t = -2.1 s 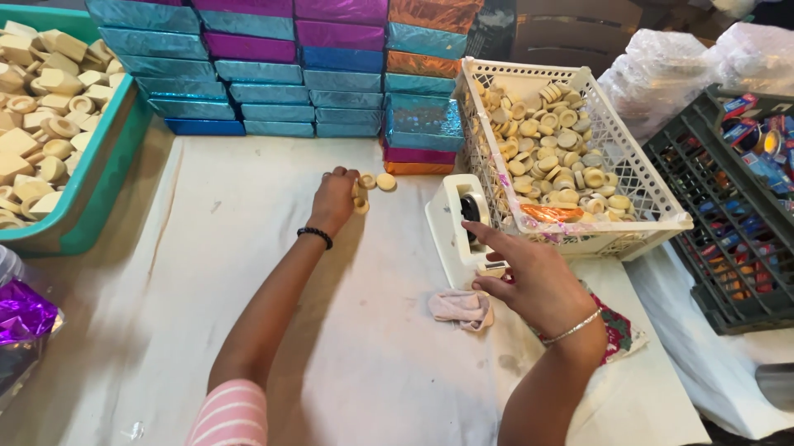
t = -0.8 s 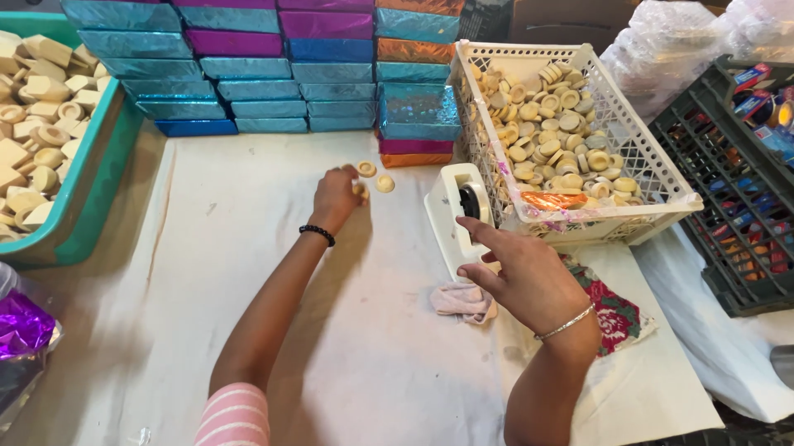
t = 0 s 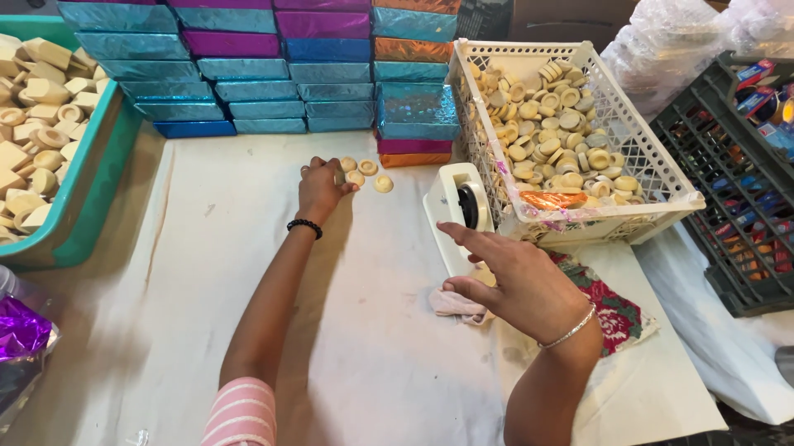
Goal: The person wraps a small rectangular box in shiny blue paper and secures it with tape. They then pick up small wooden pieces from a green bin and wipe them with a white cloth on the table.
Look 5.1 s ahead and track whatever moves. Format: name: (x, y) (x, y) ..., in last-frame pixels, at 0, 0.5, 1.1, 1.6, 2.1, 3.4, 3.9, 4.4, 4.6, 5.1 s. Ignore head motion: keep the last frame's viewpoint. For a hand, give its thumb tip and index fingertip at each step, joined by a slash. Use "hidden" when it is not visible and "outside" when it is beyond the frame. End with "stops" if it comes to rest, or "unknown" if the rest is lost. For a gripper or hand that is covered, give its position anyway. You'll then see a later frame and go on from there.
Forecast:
pale pinkish-white cloth: (457, 305) (457, 305) (457, 305) (457, 305) (457, 305) (457, 305) (457, 305) (457, 305) (457, 305) (469, 321)
small domed wooden disc: (383, 185) (383, 185) (383, 185) (383, 185) (383, 185) (369, 167) (370, 166) (376, 175) stops
small hollowed wooden disc: (367, 167) (367, 167) (367, 167) (367, 167) (349, 171) hidden hidden (356, 176) stops
small round wooden disc: (355, 178) (343, 160) (355, 153) (356, 141) (353, 160) stops
small round wooden disc: (347, 164) (350, 150) (364, 149) (371, 157) stops
left hand: (358, 190)/(337, 166) (344, 173)/(344, 147) (352, 158)/(359, 145) (357, 152)/(361, 138) (355, 179)/(344, 175) (371, 175)/(347, 148) (374, 174)/(351, 147) (334, 162)/(321, 129) (151, 146)/(121, 133) (79, 199)/(30, 202)

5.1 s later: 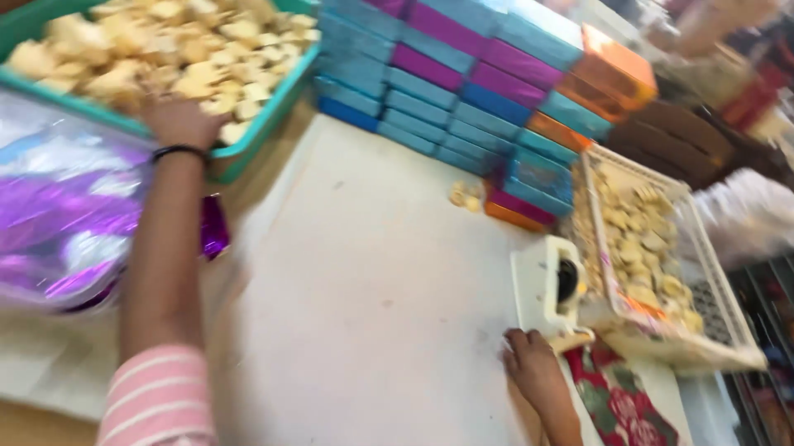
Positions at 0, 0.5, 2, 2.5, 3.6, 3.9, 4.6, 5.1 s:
pale pinkish-white cloth: (510, 352) (432, 286) (435, 291) stops
left hand: (227, 118)/(189, 106) (236, 113)/(203, 92) unknown
right hand: (510, 355)/(509, 338) (428, 288)/(426, 278) (428, 298)/(428, 286) (428, 299)/(426, 288) (427, 302)/(426, 292) (426, 302)/(424, 290) (429, 303)/(428, 291) (432, 298)/(431, 289)

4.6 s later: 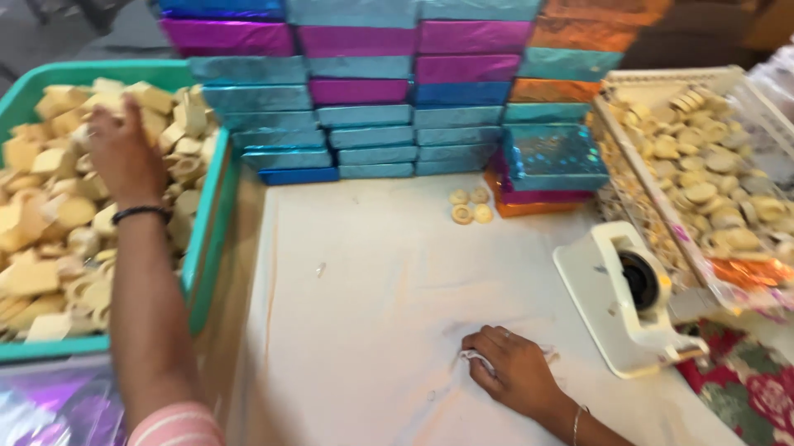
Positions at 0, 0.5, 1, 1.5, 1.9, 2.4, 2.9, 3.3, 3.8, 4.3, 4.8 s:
wooden spinning top: hidden (177, 127) (262, 197) (308, 211) stops
wooden spinning top: hidden hidden hidden hidden hidden hidden hidden hidden hidden (208, 127) (262, 206)
left hand: (143, 138)/(126, 108) (142, 117)/(157, 107) (193, 154)/(215, 148) (187, 147)/(176, 122) (189, 155)/(209, 118) (199, 113)/(159, 120) (187, 138)/(191, 116) (181, 133)/(182, 117) (153, 105)/(144, 102) (170, 97)/(192, 109) (183, 106)/(203, 127)
right hand: (475, 363)/(469, 351) (476, 356)/(471, 346) (478, 353)/(473, 343) (477, 354)/(473, 343) (479, 359)/(469, 345) (479, 361)/(468, 347) (477, 361)/(463, 329) stops

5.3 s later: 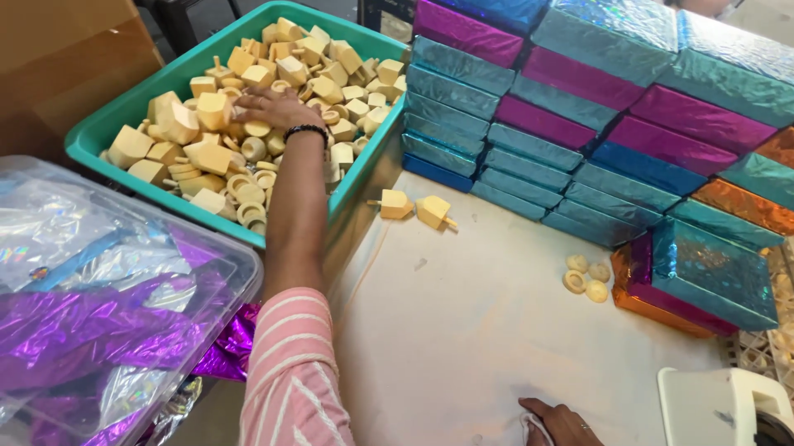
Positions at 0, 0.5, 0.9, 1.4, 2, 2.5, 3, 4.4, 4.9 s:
wide rimmed wooden disc: hidden hidden hidden hidden (340, 66) (312, 54) (395, 232) (391, 307) (391, 307)
left hand: (320, 106)/(282, 84) (359, 113)/(336, 104) (354, 126)/(349, 114) (349, 123)/(340, 123) (349, 67)/(344, 64) (317, 38)/(319, 40) (392, 108)/(384, 119) (387, 90)/(399, 126) (274, 48)/(281, 57)

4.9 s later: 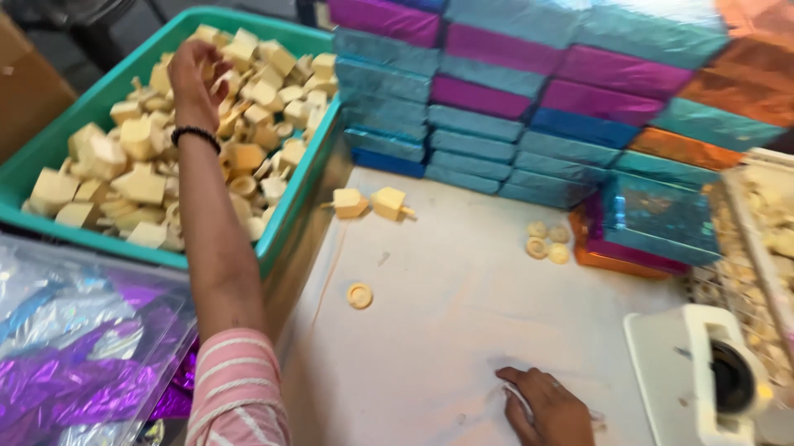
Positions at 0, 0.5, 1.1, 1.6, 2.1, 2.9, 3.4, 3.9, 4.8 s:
pale pinkish-white cloth: (516, 394) (495, 397) (487, 379) (521, 386) (553, 392) (511, 387) (517, 394) (476, 394) (474, 388)
wooden spinning top: (388, 203) (388, 203) (388, 203) (388, 203) (388, 203) (416, 227) (496, 410) (469, 414) (466, 414)
wide rimmed wooden disc: (359, 296) (359, 296) (378, 311) outside hidden hidden hidden hidden hidden
left hand: (197, 43)/(207, 52) (331, 158)/(326, 163) (353, 298)/(357, 278) outside (606, 317)/(643, 306) (412, 232)/(399, 202) (469, 388)/(472, 350) (465, 396)/(467, 323) (470, 399)/(476, 331)
right hand: (512, 397)/(502, 369) (491, 401)/(485, 380) (484, 385)/(479, 366) (486, 388)/(490, 363) (481, 383)/(484, 376) (501, 384)/(495, 366) (502, 381)/(501, 366) (477, 408)/(462, 378) (481, 403)/(467, 372)

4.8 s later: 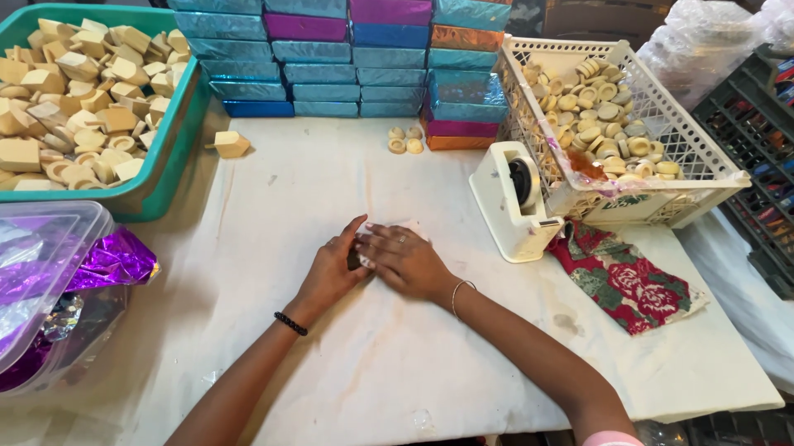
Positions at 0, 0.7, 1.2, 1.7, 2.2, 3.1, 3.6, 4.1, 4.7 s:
pale pinkish-white cloth: (370, 253) (375, 245) (368, 255) (377, 269) (376, 261) (395, 251) (383, 254) (374, 261) (380, 258)
wooden spinning top: (355, 255) (364, 253) (354, 255) (355, 262) (356, 257) (383, 257) (367, 254) (358, 251) (364, 248)
left hand: (375, 269)/(363, 214) (379, 269)/(369, 216) (371, 273)/(362, 217) (376, 281)/(364, 219) (378, 277)/(365, 222) (382, 281)/(368, 221) (375, 275)/(369, 225) (370, 263)/(365, 245) (372, 270)/(368, 241)
right hand: (378, 261)/(362, 243) (380, 256)/(369, 237) (375, 262)/(361, 247) (377, 281)/(361, 263) (382, 271)/(365, 252) (395, 257)/(383, 252) (386, 271)/(370, 254) (379, 283)/(365, 237) (396, 269)/(366, 236)

